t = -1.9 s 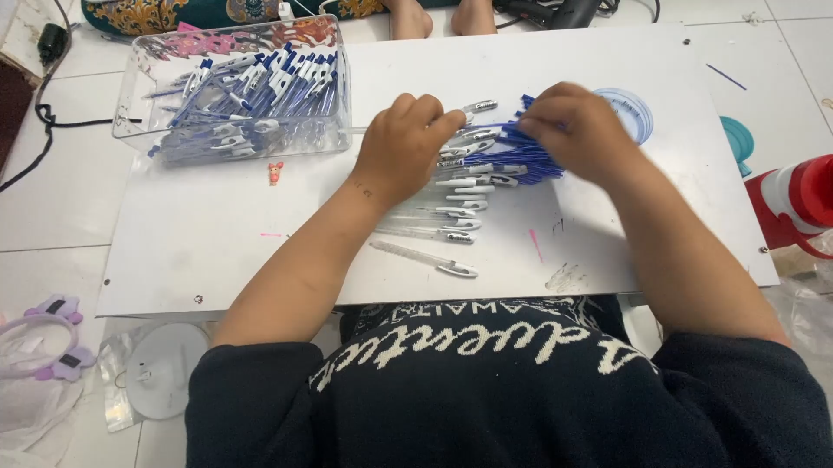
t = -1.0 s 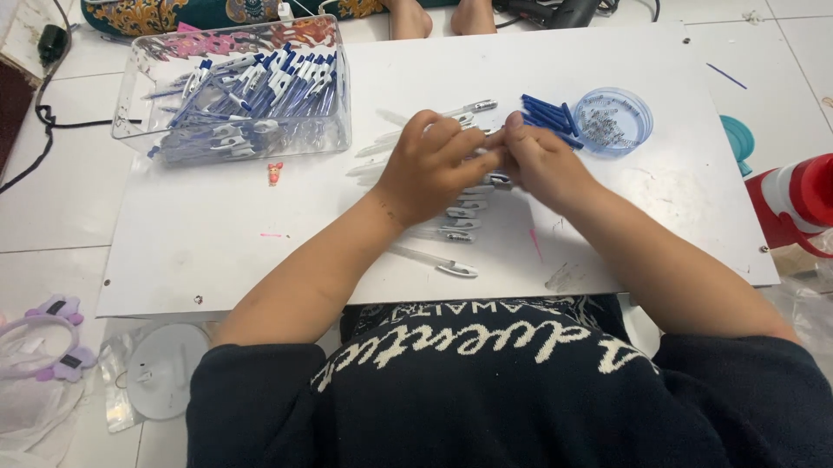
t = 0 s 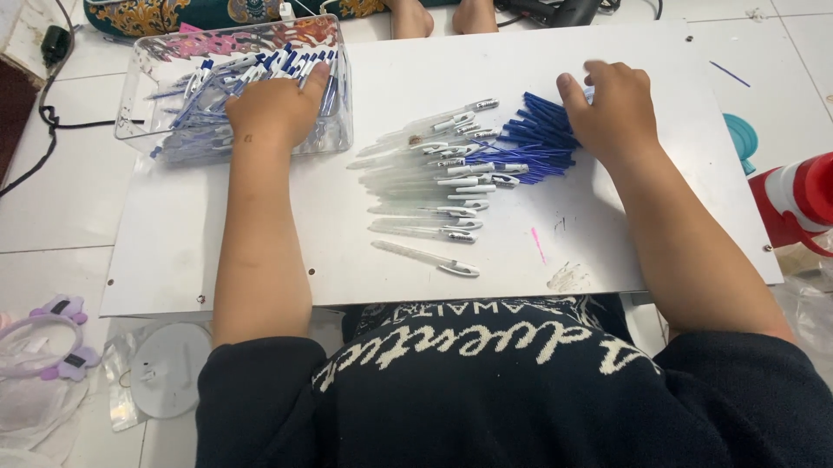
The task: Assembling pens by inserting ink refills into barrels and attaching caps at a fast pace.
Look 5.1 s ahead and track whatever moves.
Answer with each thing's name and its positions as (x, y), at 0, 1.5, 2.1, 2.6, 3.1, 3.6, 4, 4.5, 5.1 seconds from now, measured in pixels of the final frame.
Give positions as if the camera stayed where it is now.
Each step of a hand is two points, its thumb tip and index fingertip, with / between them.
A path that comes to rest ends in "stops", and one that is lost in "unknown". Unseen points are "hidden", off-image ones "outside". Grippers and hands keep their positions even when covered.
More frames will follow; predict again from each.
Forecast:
clear pen with white clip: hidden (452, 149) (440, 129) (452, 135) (421, 131) (447, 131) (444, 141) hidden hidden
left hand: (323, 61)/(302, 122) (474, 152)/(490, 133) (426, 139)/(467, 115) (441, 149)/(486, 138) (428, 127)/(475, 113) (503, 168)/(490, 176) (456, 150)/(485, 135) (349, 51)/(327, 76) (324, 62)/(300, 102)
right hand: (566, 77)/(585, 72) (502, 129)/(505, 144) (567, 86)/(579, 114) (498, 143)/(495, 140) (529, 130)/(525, 102) (506, 124)/(476, 156) (548, 92)/(524, 115) (574, 78)/(577, 104) (584, 59)/(606, 34)

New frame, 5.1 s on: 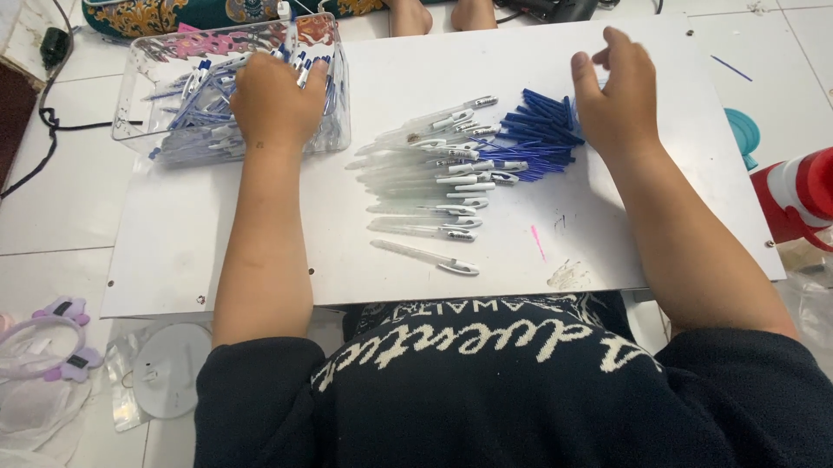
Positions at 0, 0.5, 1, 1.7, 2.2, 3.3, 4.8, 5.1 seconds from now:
clear pen with white clip: (286, 55) (457, 140) (431, 134) (438, 138) (418, 131) (437, 149) hidden hidden
left hand: (322, 63)/(298, 103) (444, 131)/(432, 161) (450, 137)/(471, 122) (446, 148)/(477, 135) (438, 129)/(450, 125) (474, 164)/(483, 150) (334, 73)/(313, 157) (338, 76)/(304, 134)
right hand: (582, 56)/(604, 31) (499, 152)/(494, 128) (535, 103)/(532, 112) (495, 140)/(497, 126) (564, 118)/(553, 113) (565, 60)/(531, 111) (560, 73)/(584, 123) (562, 74)/(587, 108)

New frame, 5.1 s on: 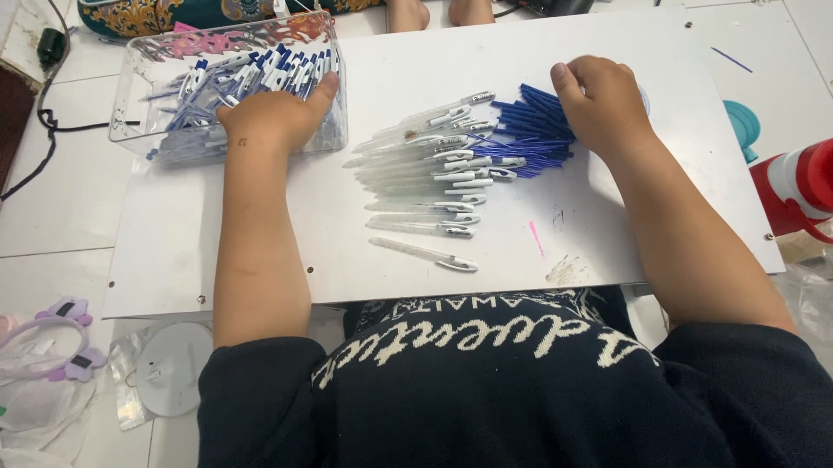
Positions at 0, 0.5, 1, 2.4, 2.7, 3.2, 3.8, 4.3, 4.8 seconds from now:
clear pen with white clip: hidden hidden (278, 16) (428, 117) (423, 117) (436, 126) (416, 109) (438, 122) (436, 132)
left hand: (334, 73)/(301, 132) (323, 71)/(290, 116) (247, 6)/(259, 28) (435, 125)/(445, 99) (423, 125)/(457, 104) (432, 124)/(481, 133) (407, 114)/(461, 99) (487, 146)/(499, 148) (443, 142)/(468, 124)
right hand: (562, 67)/(587, 101) (593, 44)/(598, 31) (605, 51)/(592, 37) (561, 98)/(543, 100) (534, 106)/(541, 96) (485, 139)/(494, 142) (532, 127)/(533, 88) (519, 105)/(468, 147) (559, 58)/(527, 96)

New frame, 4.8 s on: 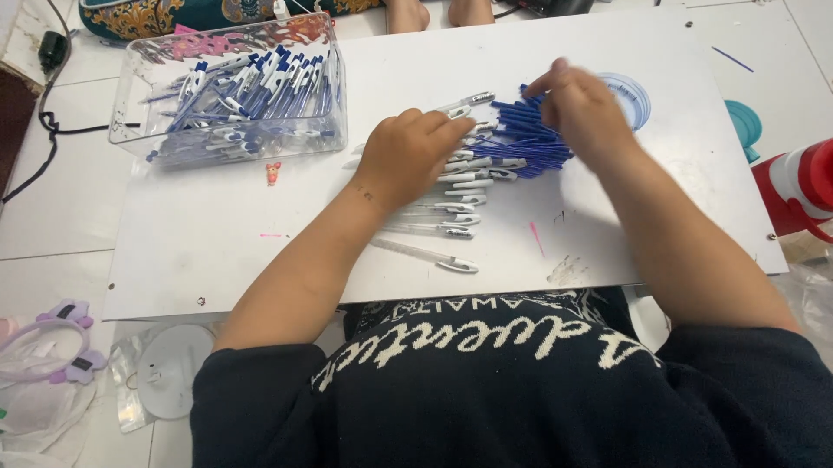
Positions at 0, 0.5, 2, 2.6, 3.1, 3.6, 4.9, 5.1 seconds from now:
clear pen with white clip: hidden hidden (298, 58) (438, 123) (437, 132) (412, 131) (383, 109) (384, 111)
left hand: (443, 144)/(468, 127) (478, 174)/(476, 123) (304, 57)/(289, 89) (460, 130)/(491, 108) (462, 138)/(485, 120) (417, 128)/(457, 110) (404, 111)/(436, 103) (409, 113)/(439, 105)
right hand: (558, 60)/(527, 98) (573, 77)/(577, 92) (583, 58)/(578, 53) (498, 136)/(484, 120) (503, 127)/(493, 125) (562, 86)/(553, 85) (535, 115)/(526, 106) (530, 132)/(526, 114)

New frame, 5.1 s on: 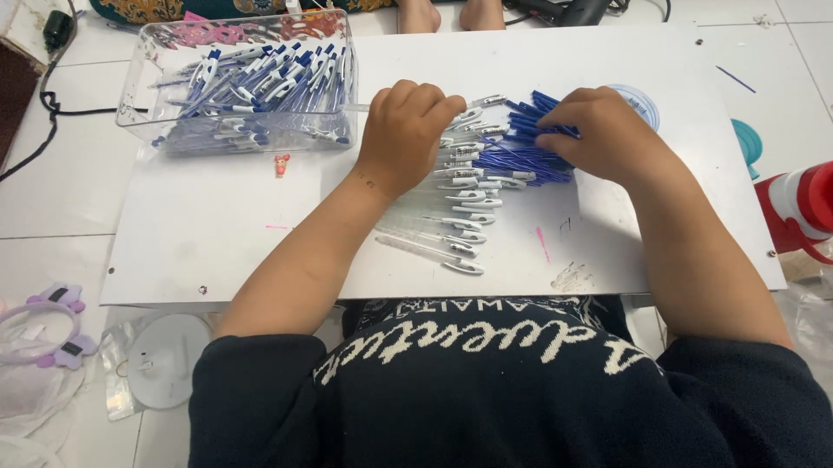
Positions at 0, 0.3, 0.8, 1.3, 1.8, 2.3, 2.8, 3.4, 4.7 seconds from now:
clear pen with white clip: (404, 109) (436, 126) (444, 139) hidden hidden hidden hidden hidden hidden
clear pen with white clip: hidden hidden hidden hidden hidden (337, 47) (463, 151) (464, 142) (446, 142)
left hand: (428, 113)/(459, 107) (492, 142)/(496, 155) (455, 150)/(490, 140) (361, 41)/(339, 50) (340, 44)/(306, 63) (361, 41)/(336, 65) (472, 145)/(459, 160) (472, 147)/(465, 158) (453, 145)/(492, 131)
right hand: (546, 139)/(542, 121) (516, 120)/(490, 141) (549, 88)/(533, 107) (586, 86)/(586, 102) (558, 93)/(574, 76) (593, 75)/(620, 31) (498, 153)/(492, 139) (515, 132)/(509, 129) (550, 94)/(542, 142)

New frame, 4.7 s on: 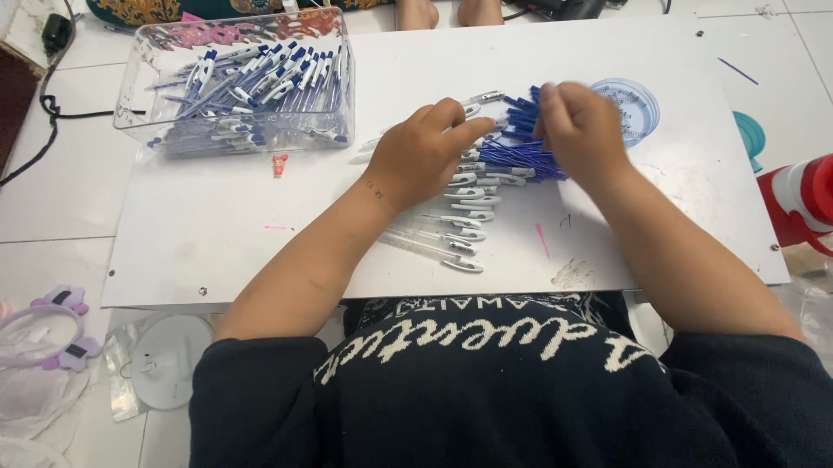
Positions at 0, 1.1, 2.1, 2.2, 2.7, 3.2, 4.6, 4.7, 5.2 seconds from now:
clear pen with white clip: (442, 138) (437, 126) (407, 116) (407, 116) (434, 118) (444, 139) hidden hidden hidden
clear pen with white clip: hidden hidden hidden hidden hidden hidden (295, 32) (313, 30) (440, 124)
left hand: (450, 141)/(489, 126) (483, 136)/(484, 148) (415, 117)/(461, 107) (411, 121)/(462, 108) (481, 131)/(502, 138) (494, 150)/(494, 154) (335, 44)/(317, 46) (343, 39)/(335, 30) (469, 124)/(495, 118)
right hand: (547, 87)/(540, 136) (497, 147)/(490, 144) (573, 120)/(566, 121) (584, 125)/(576, 126) (532, 101)/(514, 111) (522, 110)/(497, 136) (582, 64)/(612, 22) (577, 66)/(632, 7) (510, 136)/(502, 114)

